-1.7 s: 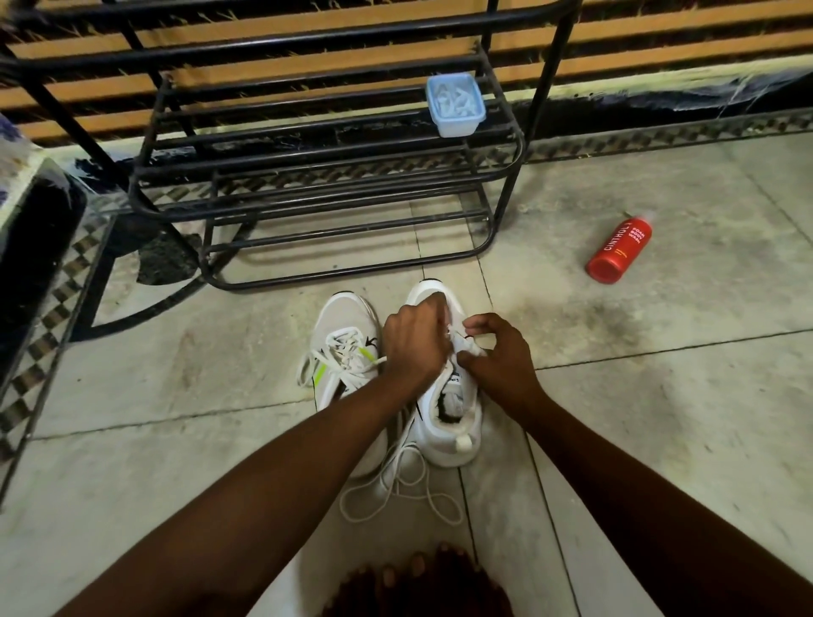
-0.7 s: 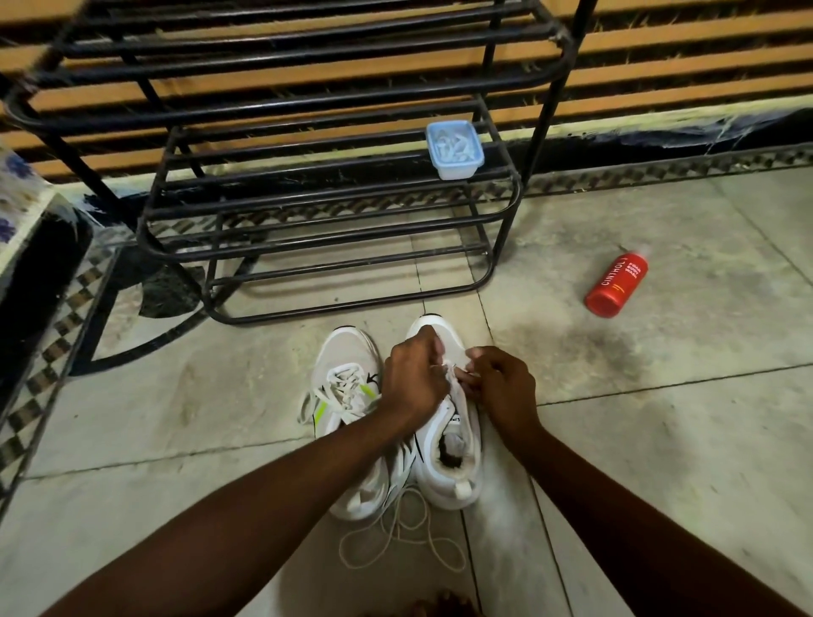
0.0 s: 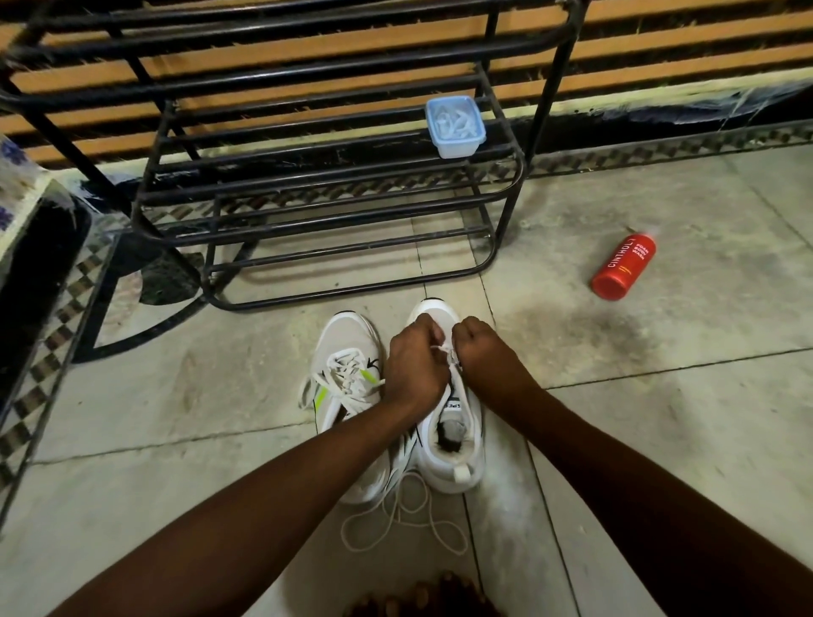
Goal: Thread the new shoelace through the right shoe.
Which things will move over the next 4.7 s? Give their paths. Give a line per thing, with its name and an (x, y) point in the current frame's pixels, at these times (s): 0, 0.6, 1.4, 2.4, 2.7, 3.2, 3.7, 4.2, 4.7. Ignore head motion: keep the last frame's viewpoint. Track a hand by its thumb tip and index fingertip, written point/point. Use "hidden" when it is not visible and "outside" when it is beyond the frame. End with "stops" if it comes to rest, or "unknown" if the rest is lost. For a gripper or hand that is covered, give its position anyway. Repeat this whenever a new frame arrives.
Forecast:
white shoelace: (406, 490) (410, 491) (465, 352) (494, 335) (489, 346) (451, 355) (450, 354) (413, 340) (423, 294)
left hand: (431, 360)/(442, 344) (435, 357)/(438, 349) (436, 359)/(438, 351) (437, 359)/(436, 350) (437, 360)/(437, 351) (432, 360)/(442, 359) (432, 359)/(437, 352) (425, 289)/(415, 295) (398, 281)/(403, 287)
right hand: (470, 355)/(462, 353) (492, 350)/(483, 343) (505, 352)/(502, 354) (569, 303)/(568, 315) (508, 350)/(524, 347) (467, 351)/(465, 346) (479, 360)/(470, 346) (468, 357)/(465, 342) (439, 306)/(438, 307)

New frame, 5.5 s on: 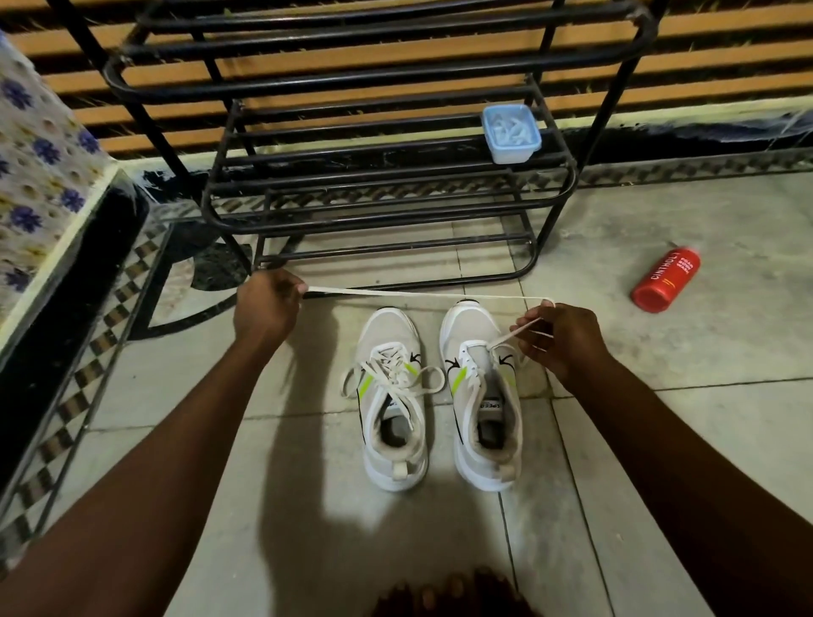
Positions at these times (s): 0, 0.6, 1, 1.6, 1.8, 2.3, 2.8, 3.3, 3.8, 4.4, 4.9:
white shoelace: (426, 295) (456, 290) (472, 283) (469, 308) (473, 314) (475, 331) (549, 345) (545, 342) (547, 342) (547, 341) (542, 337)
left hand: (304, 287)/(305, 290) (447, 285)/(448, 282) (398, 286)/(399, 290) (451, 308)/(458, 306) (455, 313)/(458, 318) (463, 340)/(468, 335) (490, 388)/(463, 379) (465, 388)/(454, 373) (475, 388)/(465, 378) (471, 390)/(469, 361) (457, 356)/(452, 350)
right hand: (538, 312)/(530, 315) (448, 311)/(444, 318) (532, 284)/(525, 301) (469, 319)/(473, 326) (482, 325)/(485, 324) (487, 333)/(482, 331) (490, 357)/(477, 362) (481, 346)/(474, 347) (484, 354)/(471, 361) (476, 353)/(467, 359) (472, 359)/(469, 352)

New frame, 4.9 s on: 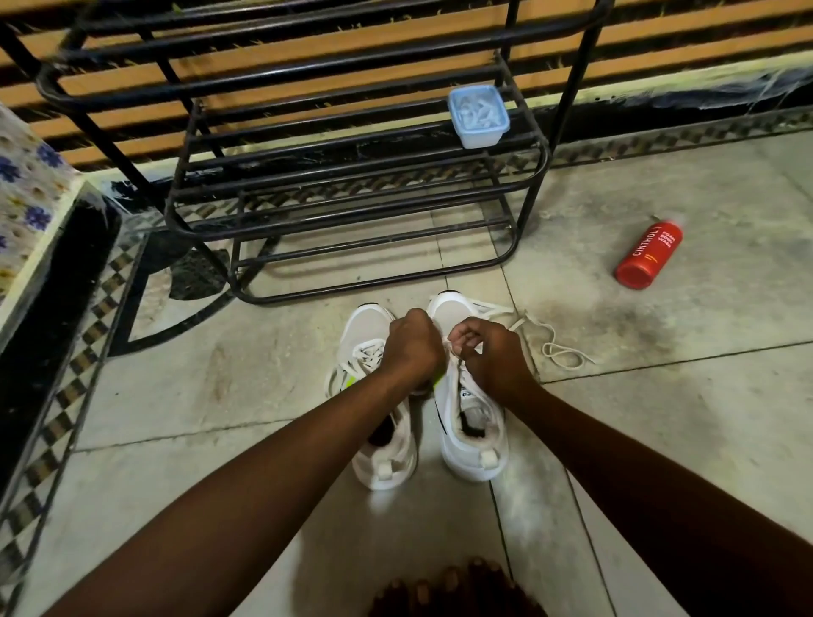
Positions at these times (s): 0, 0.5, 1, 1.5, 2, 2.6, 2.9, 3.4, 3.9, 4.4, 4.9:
white shoelace: (523, 323) (520, 320) (520, 317) (519, 314) (518, 314) (426, 313) (439, 341) (431, 338) (414, 305) (435, 306) (438, 340)
left hand: (439, 349)/(435, 342) (441, 348)/(433, 348) (427, 339)/(435, 330) (428, 336)/(440, 337) (430, 342)/(441, 341) (384, 266)/(395, 263) (414, 333)/(414, 331) (417, 285)/(415, 279) (373, 248)/(386, 260) (419, 278)/(422, 288) (432, 340)/(419, 336)
right hand: (454, 351)/(451, 344) (460, 359)/(463, 333) (459, 354)/(461, 326) (460, 356)/(462, 327) (456, 354)/(462, 327) (459, 361)/(469, 323) (458, 363)/(469, 326) stops

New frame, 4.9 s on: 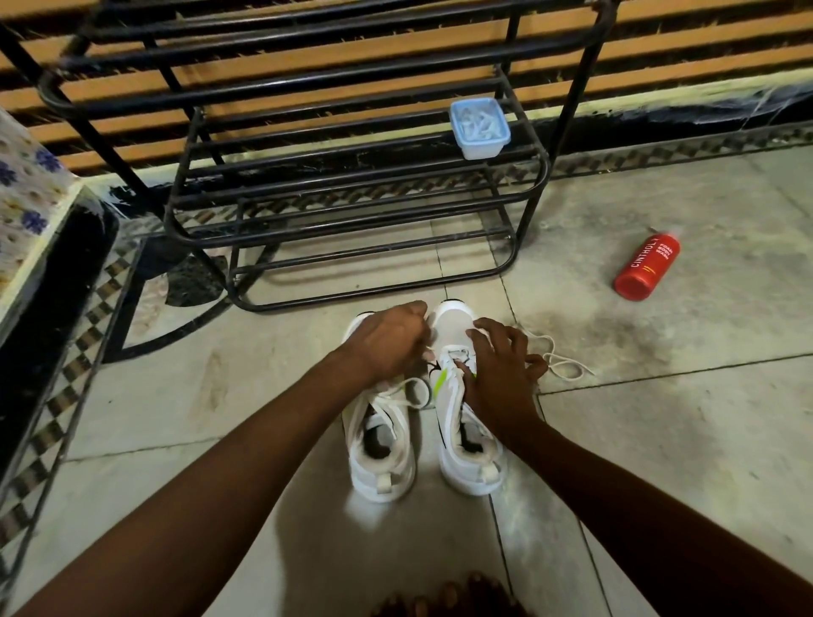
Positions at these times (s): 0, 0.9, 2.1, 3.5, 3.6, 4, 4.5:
white shoelace: (438, 350) (437, 326) (441, 324) (395, 186) (392, 178) (354, 152) (384, 61)
left hand: (432, 350)/(419, 345) (438, 289)/(417, 307) (432, 257)/(435, 258) outside outside outside unknown
right hand: (460, 366)/(473, 340) (506, 379)/(496, 348) (519, 301)/(509, 305) outside outside outside outside

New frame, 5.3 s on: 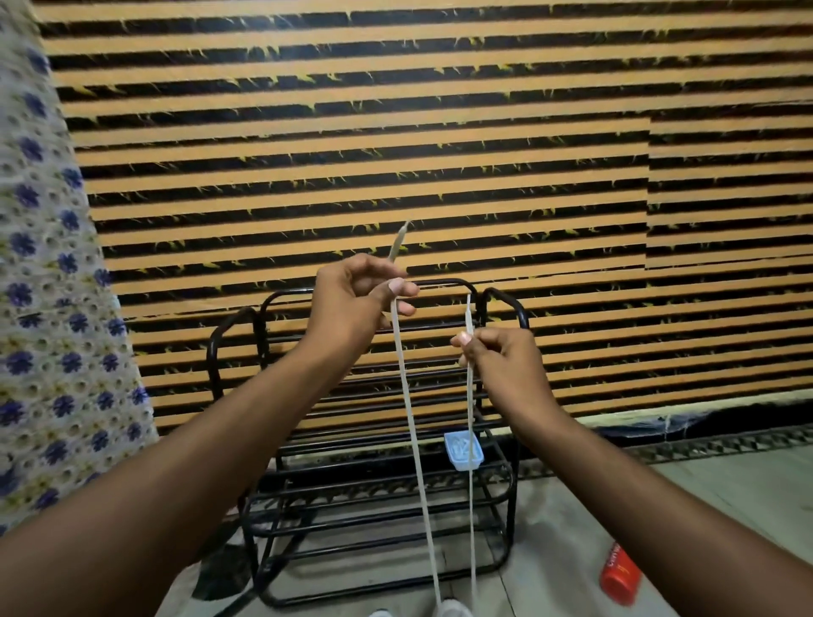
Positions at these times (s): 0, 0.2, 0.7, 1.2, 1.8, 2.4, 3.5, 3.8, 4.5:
white shoelace: (414, 439) (409, 432) (404, 408) (408, 406) (411, 424) (406, 536) outside outside (475, 610)
white sneaker with neon green stripes: (453, 609) (453, 609) (453, 609) (453, 609) (453, 609) (453, 609) outside stops
left hand: (395, 279)/(399, 271) (386, 260)/(379, 242) (379, 234)/(381, 228) (376, 215)/(380, 216) (396, 246)/(399, 245) (419, 468)/(425, 471) outside stops
right hand: (463, 331)/(454, 355) (461, 329)/(456, 359) (457, 318)/(445, 350) (461, 313)/(448, 335) (469, 324)/(453, 344) (478, 464)/(470, 450) outside outside (501, 605)/(499, 604)

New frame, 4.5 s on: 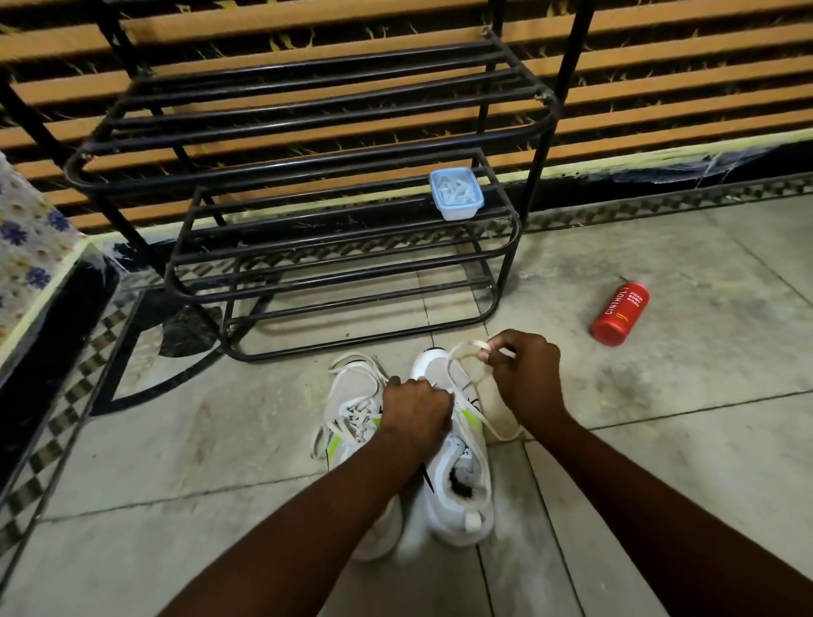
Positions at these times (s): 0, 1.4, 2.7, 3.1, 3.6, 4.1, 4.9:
white shoelace: (457, 363) outside outside outside outside (351, 297) (447, 387)

